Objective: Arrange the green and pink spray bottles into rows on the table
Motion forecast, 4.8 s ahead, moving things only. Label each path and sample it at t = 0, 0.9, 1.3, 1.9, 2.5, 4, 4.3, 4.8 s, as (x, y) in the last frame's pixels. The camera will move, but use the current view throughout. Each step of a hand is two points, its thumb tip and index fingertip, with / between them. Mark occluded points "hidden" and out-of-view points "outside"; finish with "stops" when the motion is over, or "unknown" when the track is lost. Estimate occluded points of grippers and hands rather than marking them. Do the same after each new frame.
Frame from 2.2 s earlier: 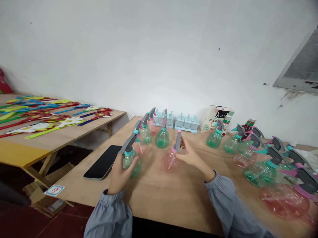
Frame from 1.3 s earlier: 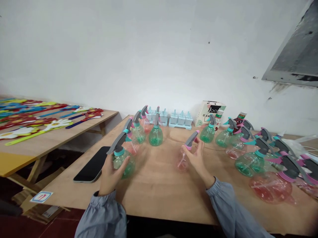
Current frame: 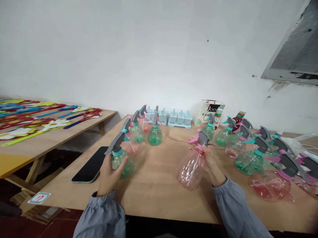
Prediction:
pink spray bottle: (193, 164) (205, 149) (221, 146) (218, 143) stops
green spray bottle: (155, 132) (155, 132) (155, 132) (155, 132) (176, 152) (192, 171) (191, 171) (193, 169)
left hand: (127, 156)/(120, 150) (127, 155)/(120, 151) (126, 156)/(118, 149) (161, 136)/(149, 122) (181, 161)/(172, 150) (134, 155)/(122, 149) stops
right hand: (197, 143)/(193, 140) (211, 138)/(213, 140) (227, 137)/(230, 135) (219, 134)/(229, 130) (176, 149)/(181, 135) (204, 147)/(185, 140) (199, 146)/(186, 139) (202, 145)/(193, 144)

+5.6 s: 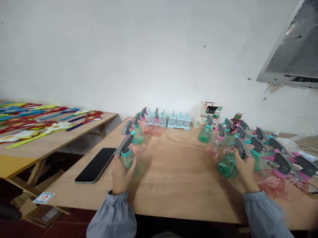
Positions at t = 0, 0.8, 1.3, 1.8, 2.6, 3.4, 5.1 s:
pink spray bottle: (156, 126) (156, 126) (155, 124) (177, 158) hidden (185, 167) (253, 184)
green spray bottle: (128, 159) (128, 159) (130, 159) (130, 160) (131, 160) (131, 161) (148, 164)
left hand: (136, 156)/(124, 150) (136, 156)/(125, 150) (136, 158)/(128, 151) (137, 158)/(128, 151) (137, 158)/(127, 151) (137, 158)/(126, 150) (149, 165)/(145, 153)
right hand: (235, 149)/(236, 149) (169, 133)/(172, 130) (153, 124)/(159, 116) (173, 150)/(185, 133) unknown

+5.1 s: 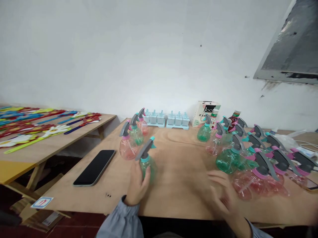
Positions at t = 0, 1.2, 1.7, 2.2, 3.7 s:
green spray bottle: (147, 165) (182, 170) (187, 174) (186, 175) (192, 130)
pink spray bottle: (127, 145) hidden (138, 145) stops
right hand: (210, 186)/(208, 177) (190, 147)/(183, 147) (198, 146)/(184, 145) (196, 150)/(183, 143) (192, 123)/(196, 120)

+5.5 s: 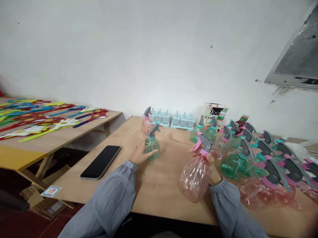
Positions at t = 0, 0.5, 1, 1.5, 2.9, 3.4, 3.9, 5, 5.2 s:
pink spray bottle: hidden (193, 166) (198, 151) (208, 146) (205, 145) stops
green spray bottle: (152, 145) (152, 146) (152, 145) (153, 145) (185, 170) (188, 174) (192, 180) (213, 171) (215, 171)
pink spray bottle: (147, 123) (147, 123) (147, 123) (147, 123) (149, 123) (157, 145) (158, 145) (159, 150) (160, 150)
left hand: (157, 150)/(151, 138) (157, 150)/(151, 137) (157, 150)/(151, 138) (157, 151)/(152, 137) (154, 128)/(152, 122) (160, 152)/(161, 143) (161, 153)/(162, 143) (161, 158)/(161, 145) (159, 159)/(154, 143)

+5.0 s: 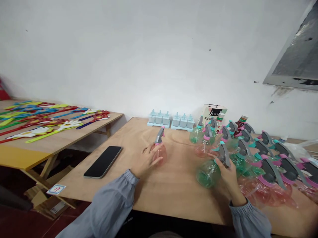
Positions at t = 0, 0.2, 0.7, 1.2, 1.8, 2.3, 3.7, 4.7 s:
green spray bottle: (211, 170) (213, 169) (212, 168) (213, 169) (212, 169) (211, 169) (202, 169) (169, 169)
pink spray bottle: (158, 149) (159, 149) (162, 153) (163, 162) (163, 158) hidden hidden (150, 124)
left hand: (160, 157)/(161, 145) (159, 158)/(153, 143) (168, 139)/(169, 134) (167, 144)/(168, 145) (164, 141)/(164, 140) unknown
right hand: (213, 157)/(212, 154) (213, 157)/(215, 152) (215, 161)/(217, 152) (215, 164)/(217, 156) (210, 166)/(215, 159) (210, 166)/(214, 159) (195, 181)/(204, 162) (208, 148)/(211, 143)

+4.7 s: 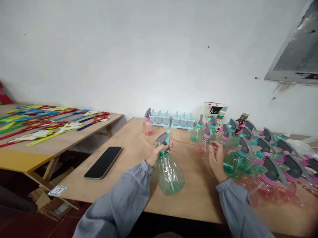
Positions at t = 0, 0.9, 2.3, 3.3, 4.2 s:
green spray bottle: (197, 132) (197, 132) (197, 132) (198, 130) (197, 157)
pink spray bottle: (205, 143) (206, 143) (194, 148) (162, 158) (164, 168)
green spray bottle: (169, 169) (166, 169) (144, 133) stops
left hand: (170, 146)/(171, 147) (171, 149)/(173, 149) (145, 120)/(138, 116) (167, 145)/(169, 136) (168, 144)/(168, 145)
right hand: (210, 146)/(212, 141) (198, 147)/(210, 141) (186, 157)/(197, 147) (190, 133)/(202, 130) (194, 165)/(205, 153)

